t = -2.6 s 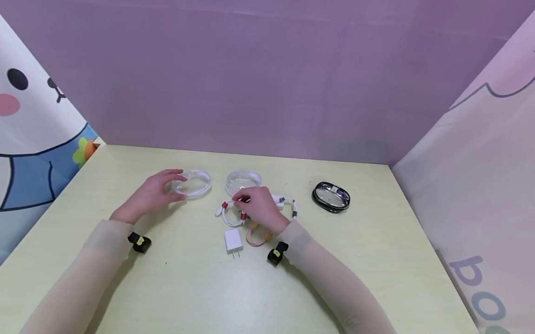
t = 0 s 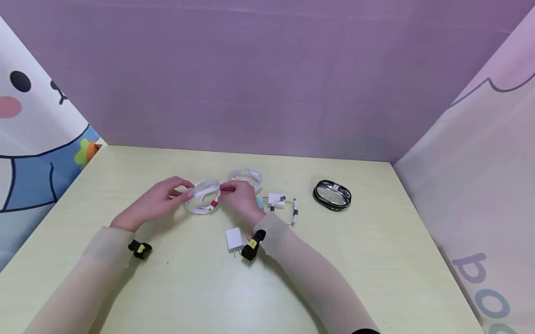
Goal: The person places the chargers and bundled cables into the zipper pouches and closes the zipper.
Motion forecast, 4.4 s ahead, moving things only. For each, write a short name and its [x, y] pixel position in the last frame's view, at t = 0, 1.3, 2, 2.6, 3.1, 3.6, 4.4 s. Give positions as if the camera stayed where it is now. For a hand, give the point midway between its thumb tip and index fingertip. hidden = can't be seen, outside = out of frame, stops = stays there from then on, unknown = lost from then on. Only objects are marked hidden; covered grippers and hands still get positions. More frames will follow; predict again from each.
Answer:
white charger plug: [235, 239] [235, 239] [235, 239] [235, 239] [234, 238] [235, 237] [227, 221]
right hand: [216, 193] [214, 208] [213, 207] [223, 221] [232, 236] [233, 239] [226, 222]

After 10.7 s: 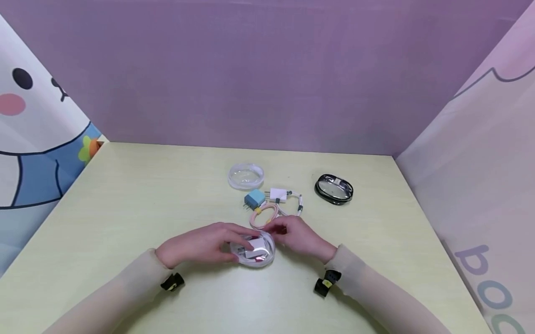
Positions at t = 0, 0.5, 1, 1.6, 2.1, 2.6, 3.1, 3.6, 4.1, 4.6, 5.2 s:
clear zipper pouch with white trim: [253, 249] [254, 248] [253, 246] [254, 245] [255, 247] [255, 247] [256, 246] [256, 243] [259, 239] stops
white charger plug: [255, 248] [255, 246] [256, 244] [256, 243] [257, 245] [257, 245] [257, 245] [259, 241] [262, 237] stops
left hand: [244, 256] [243, 256] [243, 253] [249, 256] [249, 256] [249, 257] [249, 256] [248, 250] [253, 248] stops
right hand: [264, 235] [268, 235] [266, 233] [269, 233] [273, 236] [276, 240] [280, 248] [280, 240] [279, 227] [282, 232] [284, 238]

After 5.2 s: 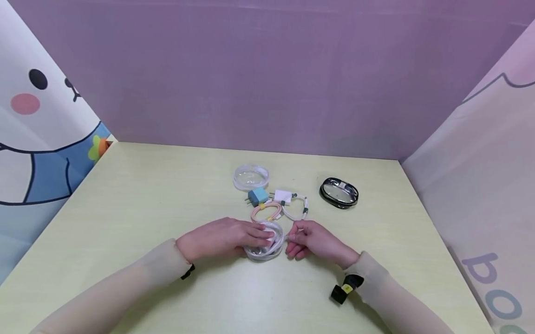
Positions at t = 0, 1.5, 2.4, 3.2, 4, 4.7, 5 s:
right hand: [288, 240] [284, 251] [278, 258] [270, 264] [283, 256] [286, 234] [286, 233]

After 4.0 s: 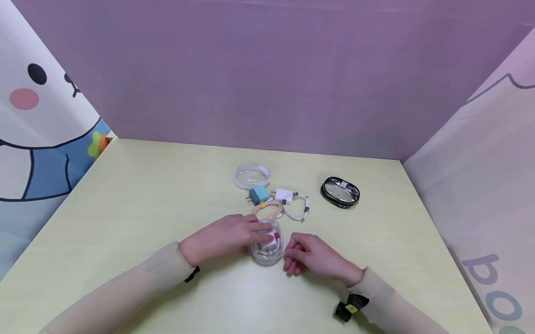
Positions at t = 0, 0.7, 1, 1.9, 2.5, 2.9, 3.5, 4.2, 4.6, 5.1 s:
right hand: [284, 256] [287, 233] [287, 232] [294, 240] [296, 247] [295, 252] [290, 259] [292, 238] [293, 242] [289, 248]

